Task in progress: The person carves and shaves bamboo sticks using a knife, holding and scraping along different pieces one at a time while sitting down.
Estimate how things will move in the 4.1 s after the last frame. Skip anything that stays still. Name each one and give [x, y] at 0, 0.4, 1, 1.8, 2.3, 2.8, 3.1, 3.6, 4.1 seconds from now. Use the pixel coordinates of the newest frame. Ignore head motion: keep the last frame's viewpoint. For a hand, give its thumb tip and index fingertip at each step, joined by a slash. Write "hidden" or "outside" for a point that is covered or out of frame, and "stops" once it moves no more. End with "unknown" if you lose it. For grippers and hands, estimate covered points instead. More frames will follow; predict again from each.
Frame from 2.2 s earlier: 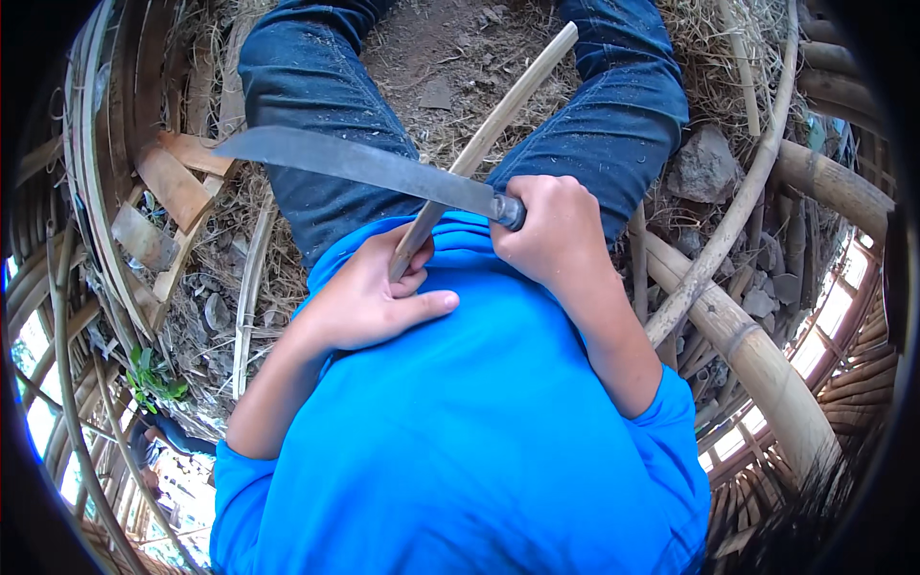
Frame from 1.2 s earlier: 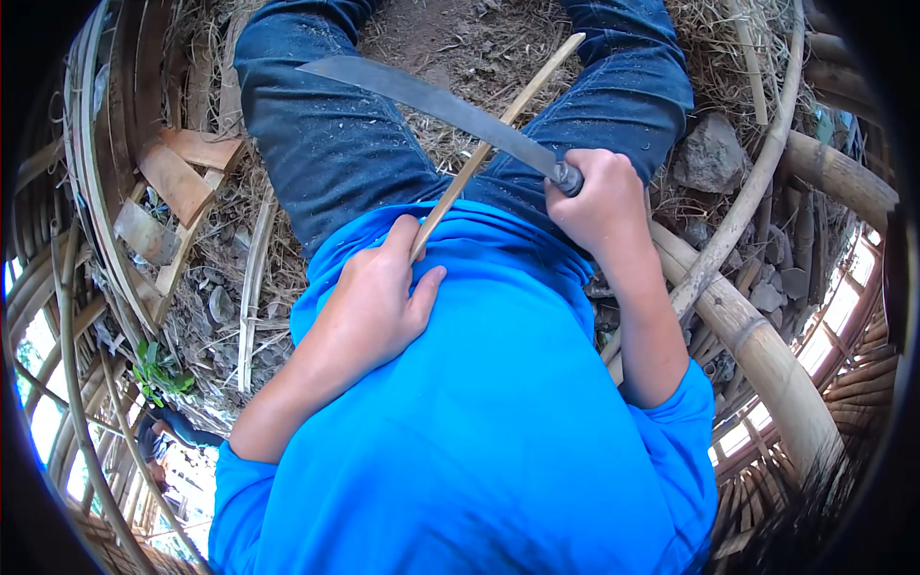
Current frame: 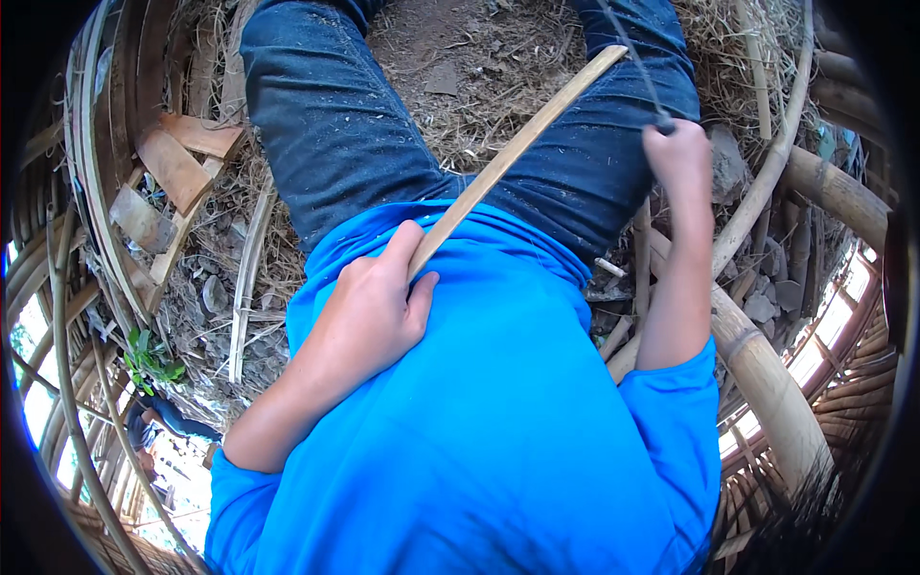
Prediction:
large knife with dark handle: [632, 52] [428, 166] [691, 86] [387, 172] [710, 53] [415, 108] [687, 63] [499, 47] [667, 45]
thin bamboo strip: [509, 155] [499, 144] [490, 136] [483, 130] [499, 141] [476, 116] [447, 121] [481, 134] [440, 140]
left hand: [434, 269]/[412, 254] [440, 261]/[425, 235] [436, 257]/[416, 248] [434, 246]/[424, 238] [432, 240]/[421, 252] [420, 226]/[415, 231] [408, 232]/[403, 243] [422, 236]/[416, 242] [400, 215]/[411, 240]
right hand: [651, 124]/[654, 132] [542, 210]/[551, 203] [673, 148]/[675, 166] [510, 197]/[519, 181] [661, 122]/[661, 134] [529, 156]/[534, 151] [676, 101]/[678, 113] [561, 133]/[565, 135] [648, 90]/[651, 105]

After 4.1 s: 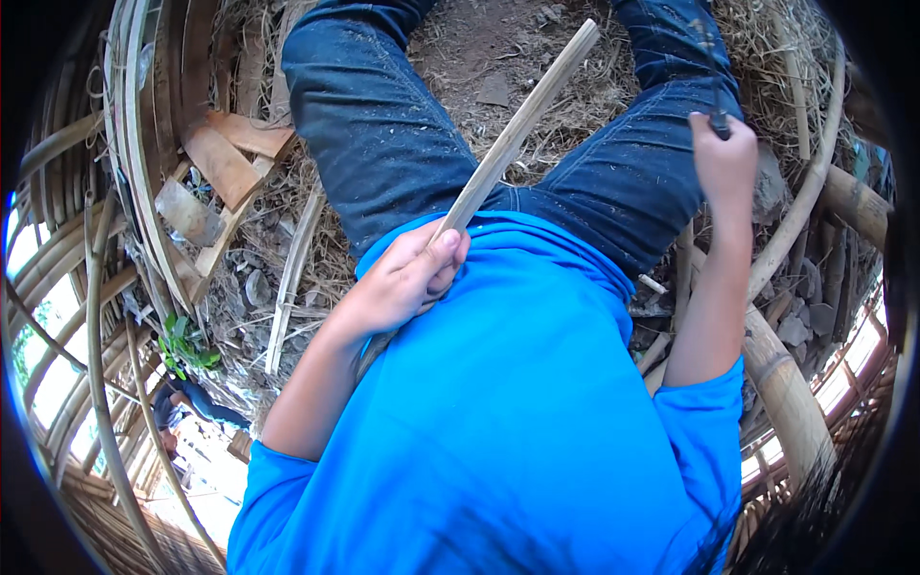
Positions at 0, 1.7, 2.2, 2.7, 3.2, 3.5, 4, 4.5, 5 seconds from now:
large knife with dark handle: [713, 65] [496, 132] [490, 125] [491, 121] [759, 104] [473, 128] [653, 47] [467, 148] [543, 70]
thin bamboo strip: [499, 155] [554, 152] [538, 144] [533, 142] [518, 143] [532, 144] [561, 162] [544, 141] [531, 148]
left hand: [458, 227]/[467, 251] [494, 235]/[482, 238] [487, 228]/[473, 231] [483, 227]/[470, 232] [470, 235]/[459, 245] [480, 230]/[468, 238] [485, 250]/[467, 251] [489, 226]/[457, 236] [483, 236]/[451, 235]
right hand: [695, 111]/[698, 125] [595, 197]/[598, 191] [594, 176]/[598, 177] [590, 172]/[597, 170] [743, 134]/[745, 146] [583, 190]/[588, 188] [677, 111]/[681, 120] [578, 205]/[586, 207] [627, 151]/[634, 153]

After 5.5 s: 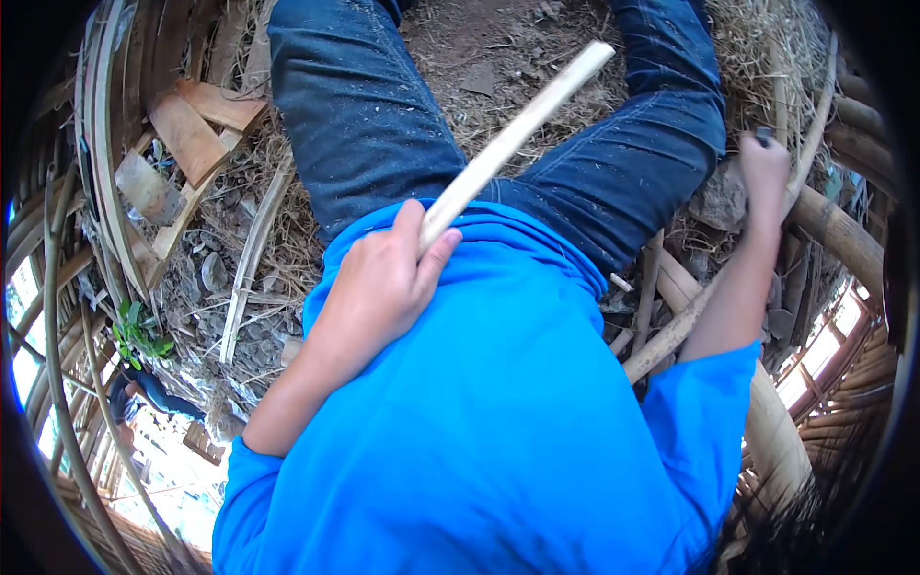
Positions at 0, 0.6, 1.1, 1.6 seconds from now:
large knife with dark handle: [762, 126] [438, 122] [670, 59] [456, 104]
thin bamboo strip: [509, 141] [529, 121] [535, 139] [522, 121]
left hand: [458, 232]/[420, 233] [484, 221]/[445, 208] [466, 248]/[440, 218] [468, 253]/[455, 213]
right hand: [743, 126]/[744, 137] [550, 186]/[559, 185] [678, 117]/[678, 128] [566, 166]/[575, 169]

